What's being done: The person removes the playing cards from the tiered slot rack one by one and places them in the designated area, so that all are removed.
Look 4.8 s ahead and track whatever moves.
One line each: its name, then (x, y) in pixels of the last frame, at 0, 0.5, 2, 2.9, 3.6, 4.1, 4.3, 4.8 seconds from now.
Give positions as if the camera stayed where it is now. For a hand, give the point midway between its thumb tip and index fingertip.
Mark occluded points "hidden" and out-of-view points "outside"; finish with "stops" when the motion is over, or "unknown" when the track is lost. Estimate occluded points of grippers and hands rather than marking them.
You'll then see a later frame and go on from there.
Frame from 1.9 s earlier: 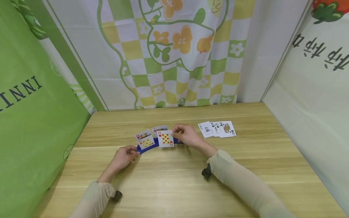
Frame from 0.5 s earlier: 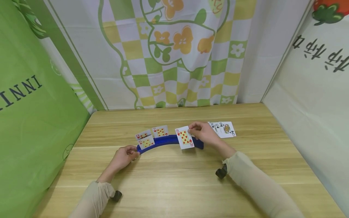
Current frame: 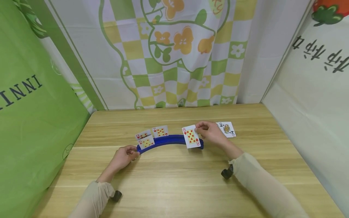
eight of hearts playing card: (191, 137) (198, 137) (214, 139) (211, 143) stops
right hand: (197, 129) (204, 128) (219, 131) (219, 131) (208, 129) (201, 128) (197, 128) (189, 127)

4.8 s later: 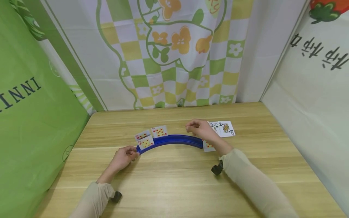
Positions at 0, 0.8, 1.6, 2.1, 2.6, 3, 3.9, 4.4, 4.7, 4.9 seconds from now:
seven of hearts playing card: (159, 132) (159, 132) (159, 132) (160, 132) (162, 130) (167, 129) (176, 130) (183, 131) (187, 131) (190, 131)
right hand: (188, 127) (177, 127) (169, 128) (168, 128) (171, 124) (175, 123) (184, 124) (190, 124) (193, 124) (196, 124)

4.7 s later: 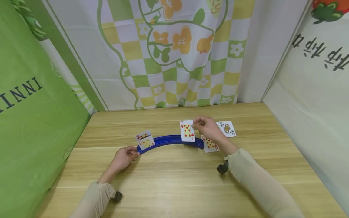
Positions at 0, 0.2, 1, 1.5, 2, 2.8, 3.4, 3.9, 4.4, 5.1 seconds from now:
seven of hearts playing card: (188, 131) (191, 131) (202, 132) (211, 132) (215, 135) (220, 140) stops
right hand: (194, 124) (197, 124) (210, 124) (217, 125) (222, 128) (226, 132) (226, 131) (221, 129) (214, 129) (199, 129)

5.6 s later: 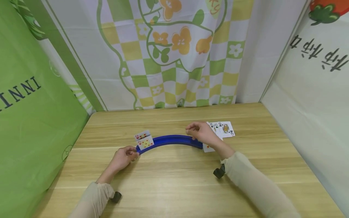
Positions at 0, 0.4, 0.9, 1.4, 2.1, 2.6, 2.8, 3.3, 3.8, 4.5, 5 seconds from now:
five of diamonds playing card: (145, 143) (145, 143) (145, 143) (145, 143) (145, 143) (145, 143) (145, 143) (145, 143) (145, 143) (148, 141) (153, 140)
right hand: (188, 130) (183, 131) (178, 132) (172, 134) (165, 136) (160, 136) (158, 136) (155, 137) (154, 138) (157, 136) (161, 134)

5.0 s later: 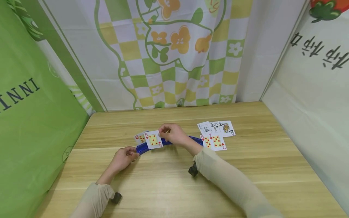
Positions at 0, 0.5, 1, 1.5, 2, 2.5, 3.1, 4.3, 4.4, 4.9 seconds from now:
five of diamonds playing card: (153, 140) (159, 138) (166, 136) (174, 134) (182, 133) (189, 132) (199, 130) (218, 134) (219, 135) (223, 139)
right hand: (161, 134) (166, 131) (173, 129) (181, 127) (190, 126) (197, 125) (208, 123) (225, 126) (226, 127) (229, 130)

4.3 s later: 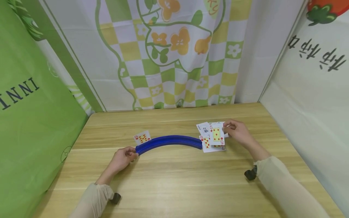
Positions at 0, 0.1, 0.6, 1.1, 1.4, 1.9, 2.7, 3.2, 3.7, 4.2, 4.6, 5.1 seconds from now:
five of diamonds playing card: (217, 134) (218, 135) (222, 139) (223, 140) stops
right hand: (224, 127) (225, 128) (228, 131) (231, 133) (232, 133) (226, 132) (211, 131) (200, 129) (189, 129) (180, 131) (172, 131) (164, 132)

